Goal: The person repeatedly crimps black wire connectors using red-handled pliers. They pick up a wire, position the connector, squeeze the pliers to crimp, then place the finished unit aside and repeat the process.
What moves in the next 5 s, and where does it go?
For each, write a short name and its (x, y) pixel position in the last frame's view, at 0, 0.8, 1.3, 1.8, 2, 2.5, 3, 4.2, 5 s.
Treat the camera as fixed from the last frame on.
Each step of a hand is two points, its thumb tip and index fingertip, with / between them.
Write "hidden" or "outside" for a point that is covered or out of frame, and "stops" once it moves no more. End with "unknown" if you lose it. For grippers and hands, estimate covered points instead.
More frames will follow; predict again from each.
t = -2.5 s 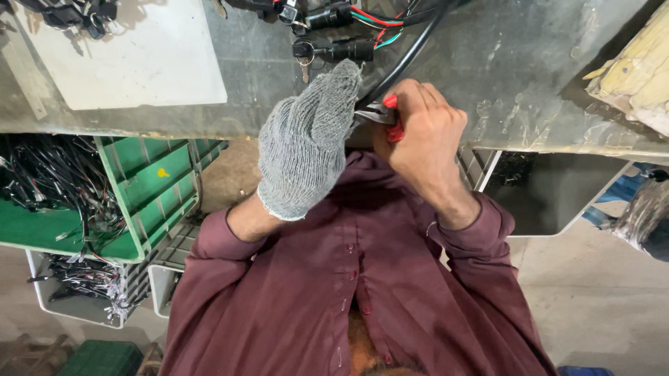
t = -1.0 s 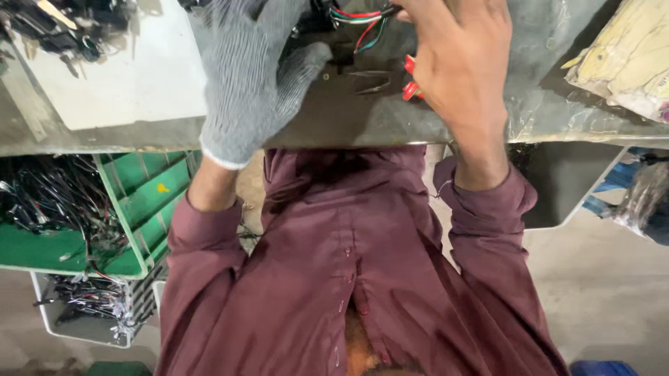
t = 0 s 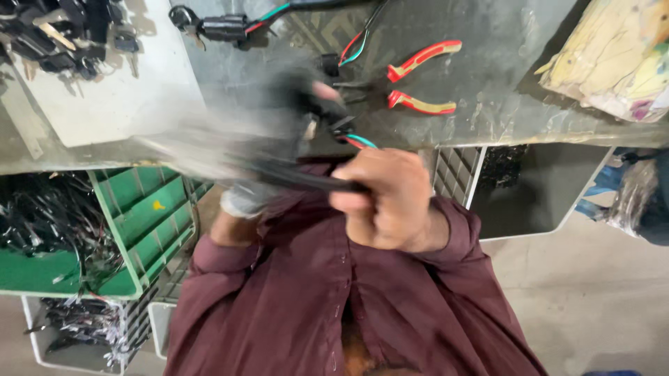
red-handled pliers: (397, 87) (397, 87) (397, 87) (397, 87) (397, 87) (397, 87) (397, 87) (441, 81) (372, 118)
black key switch with cable: (337, 120) (310, 131) (338, 167) (352, 115) (354, 120) (356, 118) (350, 120) (339, 115) (329, 127)
left hand: (316, 128)/(323, 104) (313, 148)/(309, 134) (363, 172)/(367, 154) (334, 126)/(330, 104) (333, 139)/(306, 89) (343, 135)/(340, 107) (343, 140)/(352, 104) (328, 132)/(337, 105) (324, 132)/(333, 95)
right hand: (332, 179)/(334, 173) (322, 169)/(337, 131) (656, 166)/(571, 153) (360, 141)/(358, 102) (353, 133)/(355, 98) (357, 129)/(351, 99) (343, 131)/(350, 113) (403, 108)/(423, 83) (354, 117)/(370, 101)

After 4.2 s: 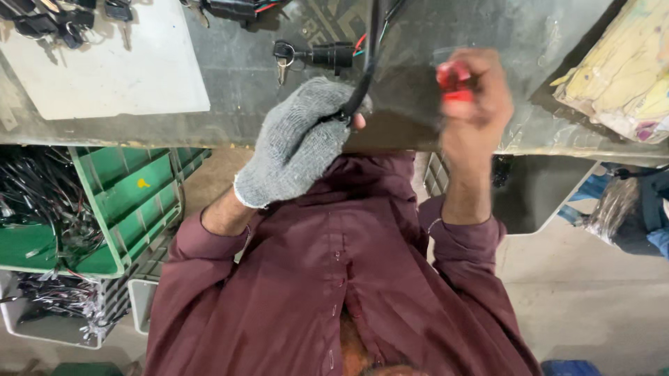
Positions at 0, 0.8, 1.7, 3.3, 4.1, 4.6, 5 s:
red-handled pliers: (454, 84) (378, 116) (373, 125) (435, 66) stops
black key switch with cable: (347, 111) (334, 119) (339, 114) hidden hidden hidden hidden
black key switch with cable: hidden hidden hidden hidden (327, 154) (319, 130) (400, 183)
left hand: (335, 128)/(348, 101) (329, 126)/(339, 87) (326, 135)/(323, 88) (262, 22)/outside (347, 134)/(368, 120) (292, 124)/(311, 99) (392, 208)/(391, 204)
right hand: (410, 106)/(433, 82) (359, 111)/(378, 95) (365, 130)/(379, 111) (424, 17)/(408, 9) (302, 172)/(293, 172) (320, 149)/(336, 138) (488, 212)/(419, 182)

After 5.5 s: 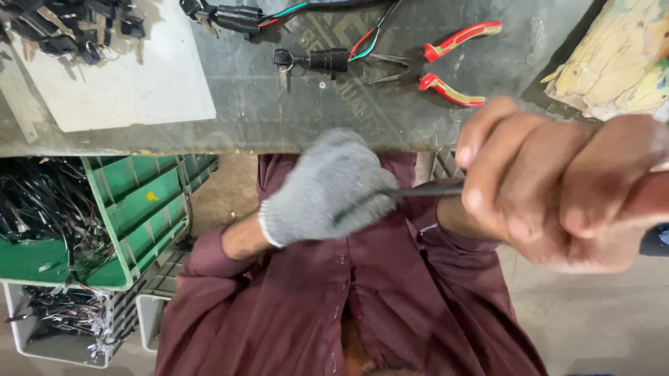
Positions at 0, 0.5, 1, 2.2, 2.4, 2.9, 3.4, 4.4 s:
red-handled pliers: (426, 67) (426, 67) (426, 67) (426, 67) (426, 67) (446, 83) (387, 113) (370, 117)
black key switch with cable: (371, 198) (353, 107) (354, 121) (344, 132) (352, 101) (357, 118) (341, 137) (335, 125)
left hand: (381, 206)/(385, 189) (334, 114)/(330, 93) (349, 129)/(318, 69) (347, 147)/(354, 131) (343, 118)/(351, 76) (345, 133)/(358, 106) (328, 133)/(337, 99) (350, 144)/(329, 80)
right hand: (648, 184)/(589, 195) (362, 132)/(353, 97) (375, 134)/(359, 98) (357, 153)/(347, 124) (367, 130)/(368, 93) (432, 95)/(447, 74) (358, 111)/(371, 85) (354, 126)/(371, 100)

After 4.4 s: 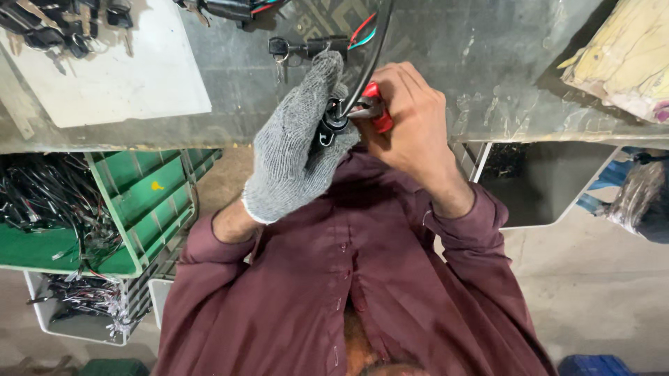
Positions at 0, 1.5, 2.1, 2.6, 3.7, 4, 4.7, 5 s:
red-handled pliers: (373, 107) (378, 91) (526, 25) stops
black key switch with cable: (336, 117) (325, 107) hidden hidden hidden hidden hidden hidden
black key switch with cable: (230, 7) hidden outside (325, 122) (377, 216) (349, 222) (371, 129) (359, 123)
left hand: (352, 136)/(328, 70) (323, 121)/(307, 76) (274, 14)/outside (332, 120)/(348, 111) (394, 232)/(401, 220) (382, 205)/(379, 187) (331, 131)/(320, 89) (346, 134)/(324, 81)
right hand: (356, 116)/(374, 88) (369, 92)/(388, 73) (451, 53)/(506, 42) (316, 157)/(305, 156) (542, 273)/(450, 249) (667, 274)/(565, 260) (367, 154)/(384, 98) (369, 130)/(371, 91)

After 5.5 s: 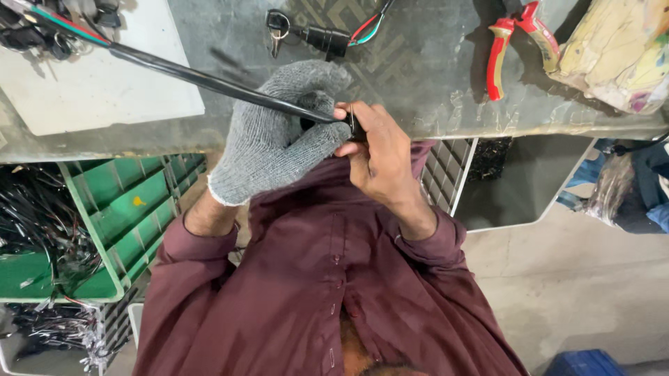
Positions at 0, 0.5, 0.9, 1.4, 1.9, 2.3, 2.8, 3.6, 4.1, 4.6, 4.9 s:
red-handled pliers: (514, 23) (514, 23) (514, 23) (514, 23) (513, 55) (389, 103) (372, 108) (369, 116) (379, 89) (504, 35) (506, 34)
black key switch with cable: (347, 123) (359, 143) (340, 185) (329, 98) (351, 95) (350, 130) (328, 125) (336, 117) (275, 96) hidden hidden
black key switch with cable: (328, 41) (328, 41) (328, 41) (328, 41) (328, 41) (328, 41) (328, 41) (328, 41) (328, 41) (348, 34) (349, 126)
left hand: (344, 134)/(328, 76) (348, 152)/(360, 123) (339, 201)/(351, 174) (307, 98)/(322, 74) (339, 114)/(349, 104) (332, 124)/(344, 79) (341, 151)/(330, 79) (342, 141)/(335, 85) (296, 102)/(284, 71) (351, 58)/(344, 29) (346, 129)/(344, 106)
right hand: (347, 143)/(350, 108) (356, 152)/(342, 136) (353, 194)/(337, 170) (354, 125)/(393, 74) (476, 60)/(489, 42) (371, 104)/(375, 78) (354, 119)/(365, 91) (351, 122)/(373, 105) (378, 87)/(397, 71) (458, 29)/(531, 17) (411, 59)/(392, 44)

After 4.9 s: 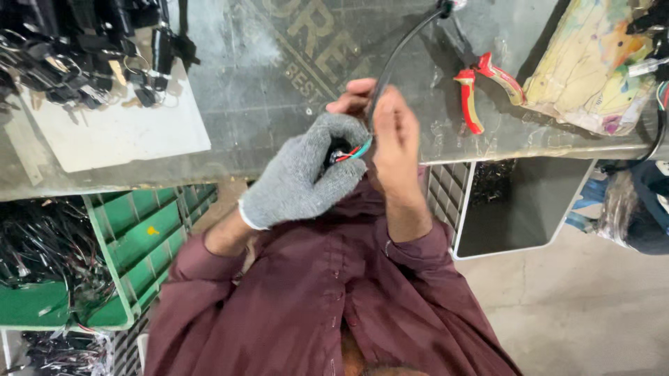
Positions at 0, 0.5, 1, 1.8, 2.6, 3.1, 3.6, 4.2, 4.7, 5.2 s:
red-handled pliers: (477, 71) (477, 71) (477, 71) (477, 71) (477, 71) (477, 71) (477, 71) (477, 71) (471, 77) (390, 123)
black key switch with cable: (340, 156) (334, 202) (332, 146) (322, 141) (333, 131) (352, 123) (344, 153) (353, 122) (337, 115) (356, 140)
left hand: (338, 158)/(336, 138) (337, 147)/(348, 127) (294, 164)/(302, 160) (318, 156)/(334, 135) (326, 139)/(304, 111) (335, 133)/(327, 114) (342, 173)/(349, 150) (346, 128)/(355, 95) (335, 129)/(343, 112) (343, 137)/(362, 102)
right hand: (391, 96)/(376, 83) (326, 214)/(313, 203) (337, 164)/(342, 135) (416, 130)/(381, 114) (351, 145)/(338, 115) (349, 134)/(343, 118) (352, 161)/(335, 134) (358, 147)/(364, 114) (450, 88)/(493, 74) (373, 116)/(376, 102)

